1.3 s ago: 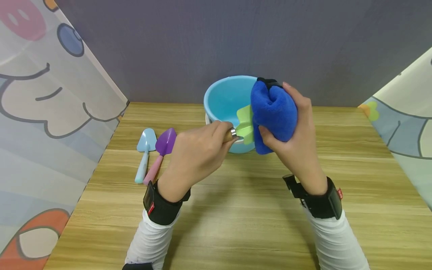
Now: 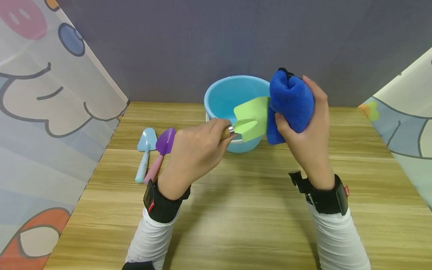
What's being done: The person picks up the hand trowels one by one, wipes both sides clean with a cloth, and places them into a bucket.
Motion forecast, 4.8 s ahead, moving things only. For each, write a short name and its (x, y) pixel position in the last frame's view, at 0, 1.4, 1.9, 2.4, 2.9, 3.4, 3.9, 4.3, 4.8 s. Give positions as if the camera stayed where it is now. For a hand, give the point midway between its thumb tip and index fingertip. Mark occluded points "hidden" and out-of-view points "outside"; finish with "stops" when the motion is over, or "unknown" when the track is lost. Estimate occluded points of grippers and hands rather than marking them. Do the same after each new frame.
blue cloth with black trim: (290, 104) (303, 100) (279, 111) (257, 122) (248, 125) (249, 126) (251, 126) (253, 126) (254, 124)
green trowel with wooden handle: (242, 126) (242, 126) (245, 132) (235, 133) hidden hidden hidden hidden (234, 137)
left hand: (229, 130) (229, 132) (233, 138) (231, 137) (222, 140) (222, 140) (224, 141) (226, 139) (229, 138)
right hand: (293, 95) (307, 92) (282, 104) (260, 118) (251, 125) (250, 123) (253, 123) (254, 121) (255, 120)

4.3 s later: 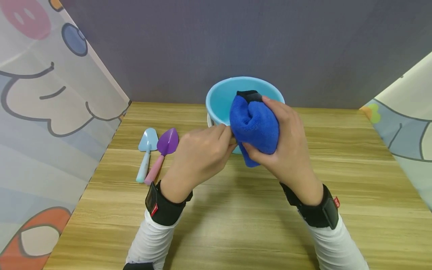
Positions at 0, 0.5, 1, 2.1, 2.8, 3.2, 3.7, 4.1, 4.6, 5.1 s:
blue cloth with black trim: (254, 127) (256, 125) (258, 125) (264, 123) (269, 123) (271, 121) (278, 118) (289, 113) (295, 109) (296, 109)
green trowel with wooden handle: hidden (236, 138) (237, 137) (240, 137) (243, 137) (243, 136) (241, 131) (239, 127) stops
left hand: (228, 140) (231, 139) (232, 139) (234, 141) (234, 139) (234, 138) (226, 134) (225, 131) stops
right hand: (256, 122) (257, 121) (258, 120) (264, 116) (269, 114) (272, 112) (279, 108) (290, 103) (297, 99) (297, 100)

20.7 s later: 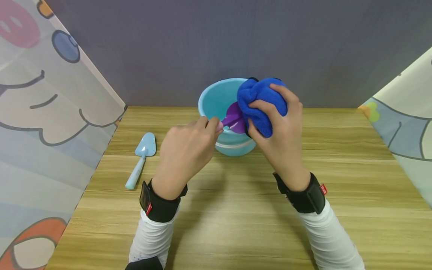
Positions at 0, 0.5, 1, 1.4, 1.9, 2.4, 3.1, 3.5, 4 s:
blue cloth with black trim: (262, 104) (275, 104) (284, 103) (284, 102) (287, 101) (301, 97) (269, 115) (240, 117) (243, 116)
purple trowel with pink handle: (230, 120) (231, 119) (231, 116) (230, 117) (226, 117) (220, 114) (226, 114) hidden hidden
left hand: (212, 131) (210, 132) (208, 130) (208, 129) (207, 127) (202, 123) (211, 123) (213, 126) (214, 128)
right hand: (252, 111) (265, 105) (276, 100) (276, 100) (281, 98) (296, 93) (262, 127) (230, 131) (234, 126)

